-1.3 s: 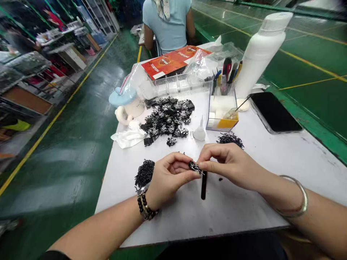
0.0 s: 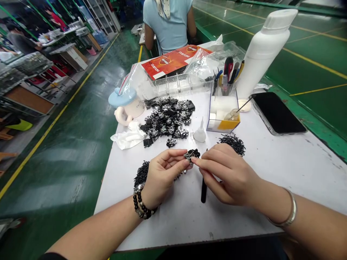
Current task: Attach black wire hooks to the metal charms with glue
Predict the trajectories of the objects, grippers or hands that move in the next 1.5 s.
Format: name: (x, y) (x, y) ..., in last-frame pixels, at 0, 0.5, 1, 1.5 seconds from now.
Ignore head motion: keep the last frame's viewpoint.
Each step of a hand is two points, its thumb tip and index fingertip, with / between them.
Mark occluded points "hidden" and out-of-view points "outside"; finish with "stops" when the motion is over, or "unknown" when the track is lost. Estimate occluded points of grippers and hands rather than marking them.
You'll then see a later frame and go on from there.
black and silver metal charm: (191, 156) (189, 160) (191, 162) (192, 164)
right hand: (205, 171)/(194, 163) (210, 167)/(195, 160) (243, 111)/(248, 89) (245, 107)/(244, 93)

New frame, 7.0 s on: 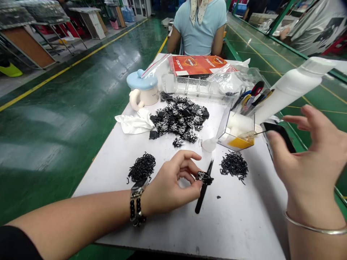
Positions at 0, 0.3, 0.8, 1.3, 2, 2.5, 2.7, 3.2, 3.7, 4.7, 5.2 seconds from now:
black and silver metal charm: (204, 178) (206, 176) (205, 177) (204, 176) (209, 175) (210, 181) (228, 259) (224, 259) (220, 258) (215, 206) (214, 202)
black wire hook: hidden hidden hidden hidden hidden hidden hidden (153, 164) (174, 162) (210, 172) (210, 176)
left hand: (202, 185)/(201, 161) (206, 178)/(199, 159) (206, 176)/(199, 161) (205, 175)/(197, 164) (207, 173)/(197, 166) (211, 190)/(200, 177) outside/(226, 257) outside outside/(224, 259) (211, 221)/(214, 198) (210, 217)/(213, 193)
right hand: (268, 139)/(304, 111) (216, 180)/(220, 151) (210, 182)/(213, 158) (210, 181)/(213, 158) (218, 177)/(217, 152) (224, 175)/(217, 153) (189, 169)/(185, 168) (156, 162)/(156, 164) (177, 162)/(180, 165) (212, 169)/(222, 178) (215, 173)/(220, 175)

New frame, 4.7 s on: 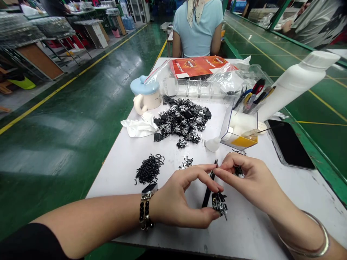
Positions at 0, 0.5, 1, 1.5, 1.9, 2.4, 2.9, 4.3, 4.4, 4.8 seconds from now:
black and silver metal charm: (219, 203) (218, 199) (216, 190) (217, 194) (217, 196) (218, 198) (218, 196) (219, 203) stops
black wire hook: (214, 170) (214, 175) (222, 185) (222, 187) (222, 190) (223, 192) (223, 193) (225, 198) (225, 199) (223, 194)
left hand: (216, 218)/(218, 196) (215, 214)/(217, 191) (216, 202)/(216, 179) (217, 199)/(216, 183) (218, 202)/(221, 186) (217, 206)/(219, 187) (217, 207)/(219, 186) (217, 214)/(221, 191) (217, 214)/(220, 191) (218, 209)/(221, 191)
right hand: (216, 168)/(226, 177) (219, 172)/(223, 173) (226, 188)/(229, 189) (226, 187)/(228, 189) (221, 192)/(225, 192) (221, 196)/(228, 194) (221, 195)/(230, 197) (230, 192)/(230, 199) (232, 193)/(230, 201) (231, 192)/(226, 194)

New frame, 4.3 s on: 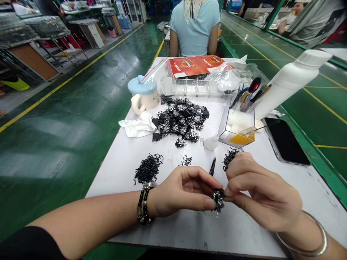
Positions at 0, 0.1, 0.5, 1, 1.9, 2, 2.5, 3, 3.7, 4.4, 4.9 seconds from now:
black and silver metal charm: (218, 200) (218, 200) (216, 199) (216, 200) (221, 210) (221, 210) (221, 212) (221, 216) (221, 206) (219, 199) (215, 190)
black wire hook: hidden hidden hidden hidden hidden hidden hidden hidden hidden (246, 176) (249, 195)
left hand: (216, 210)/(219, 189) (216, 211)/(219, 189) (217, 206)/(220, 188) (214, 206)/(218, 187) (219, 219)/(213, 195) (220, 220)/(212, 196) (220, 217)/(221, 197) (221, 225)/(216, 205) (219, 206)/(222, 195) (218, 199)/(219, 190) (214, 189)/(214, 181)
right hand: (228, 189)/(228, 196) (230, 190)/(229, 197) (230, 189)/(224, 190) (228, 203)/(224, 195) (225, 210)/(219, 202) (225, 210)/(220, 203) (225, 208)/(217, 195) (227, 215)/(226, 211) unknown

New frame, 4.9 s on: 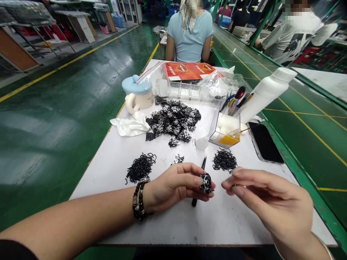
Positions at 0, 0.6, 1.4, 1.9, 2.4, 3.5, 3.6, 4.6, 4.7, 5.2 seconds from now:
black and silver metal charm: (205, 183) (201, 172) (200, 169) (200, 169) (201, 170) (201, 169) (201, 169) (203, 173) (205, 174) (204, 182)
black wire hook: (234, 186) (207, 175) (205, 171) (205, 171) (205, 172) hidden hidden hidden hidden hidden
left hand: (204, 183)/(204, 176) (198, 174)/(198, 165) (200, 170)/(196, 163) (200, 169)/(196, 163) (201, 171)/(197, 165) (200, 170)/(197, 164) (201, 170)/(197, 164) (202, 172)/(201, 165) (204, 173)/(204, 167) (195, 189)/(217, 179)
right hand: (234, 189)/(236, 185) (207, 179)/(210, 178) (211, 175)/(206, 172) (212, 175)/(207, 172) (215, 176)/(208, 172) (212, 176)/(216, 168) (209, 175)/(211, 170) (207, 178)/(205, 160) (210, 180)/(205, 166) (207, 182)/(205, 175)

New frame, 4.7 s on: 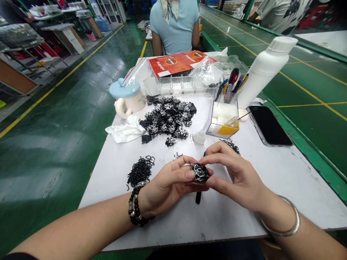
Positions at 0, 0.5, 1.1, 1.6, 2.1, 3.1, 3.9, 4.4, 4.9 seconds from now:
black and silver metal charm: (200, 173) (201, 181) (196, 184) (199, 180) (199, 180) (201, 184) stops
small white glue bottle: (200, 136) (200, 136) (200, 136) (200, 136) (200, 136) (210, 139) (238, 159) stops
left hand: (198, 173)/(199, 165) (193, 189)/(213, 177) (193, 187)/(208, 183) (203, 188)/(200, 179) (200, 181)/(197, 176) (202, 185)/(197, 180) stops
right hand: (206, 178)/(200, 164) (204, 181)/(201, 173) (200, 184)/(198, 183) (202, 176)/(206, 181) (198, 172)/(206, 180) (206, 142)/(215, 144) (235, 157)/(237, 160) (231, 158)/(233, 161) (232, 159)/(233, 164)

